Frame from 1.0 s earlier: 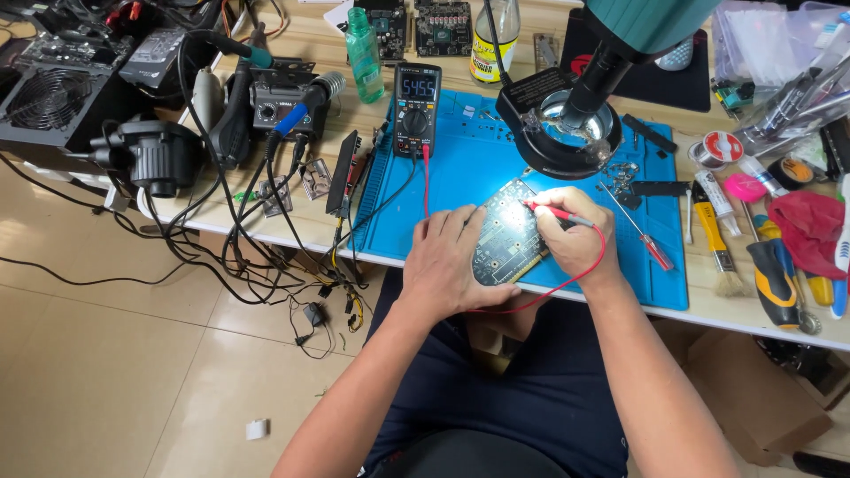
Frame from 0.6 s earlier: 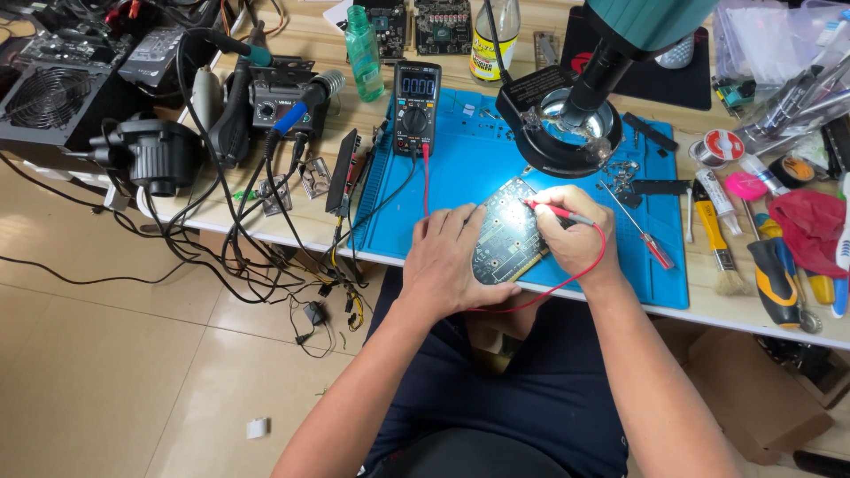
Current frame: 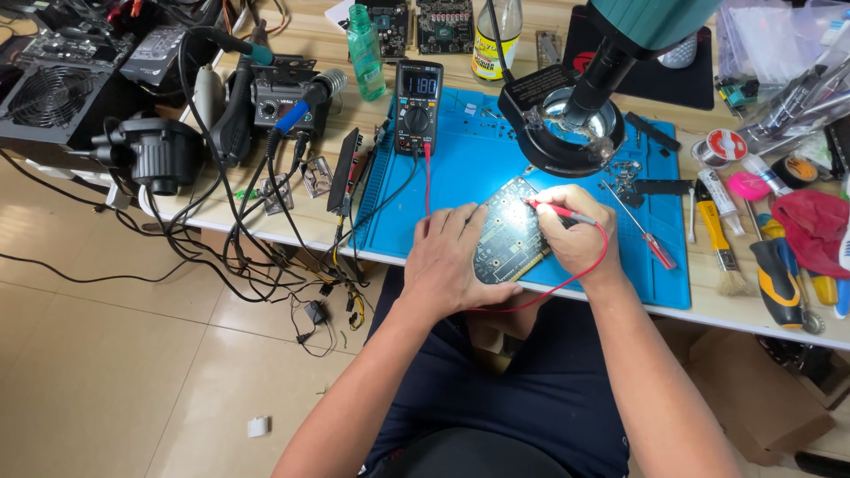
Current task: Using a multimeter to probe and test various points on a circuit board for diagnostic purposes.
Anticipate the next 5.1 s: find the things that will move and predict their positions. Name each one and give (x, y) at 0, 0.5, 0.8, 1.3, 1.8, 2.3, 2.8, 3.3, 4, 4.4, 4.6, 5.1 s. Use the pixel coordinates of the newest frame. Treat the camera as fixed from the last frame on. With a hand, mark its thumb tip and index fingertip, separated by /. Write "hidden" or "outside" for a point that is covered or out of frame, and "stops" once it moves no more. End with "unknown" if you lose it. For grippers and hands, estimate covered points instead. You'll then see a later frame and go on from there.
red multimeter test probe: (560, 210) (573, 191) (542, 177) (537, 184) (537, 185) (537, 184) (537, 184) (536, 185) (562, 186) (570, 202) (569, 203) (559, 210)
right hand: (539, 203)/(538, 200) (541, 187)/(544, 178) (535, 158)/(531, 151) (534, 163)/(529, 161) (532, 162)/(527, 162) (536, 166)/(527, 170) (535, 167)/(527, 171) (534, 165)/(525, 169) (539, 185)/(538, 181) (549, 198)/(545, 191) (548, 198)/(545, 192) (541, 203)/(539, 201)

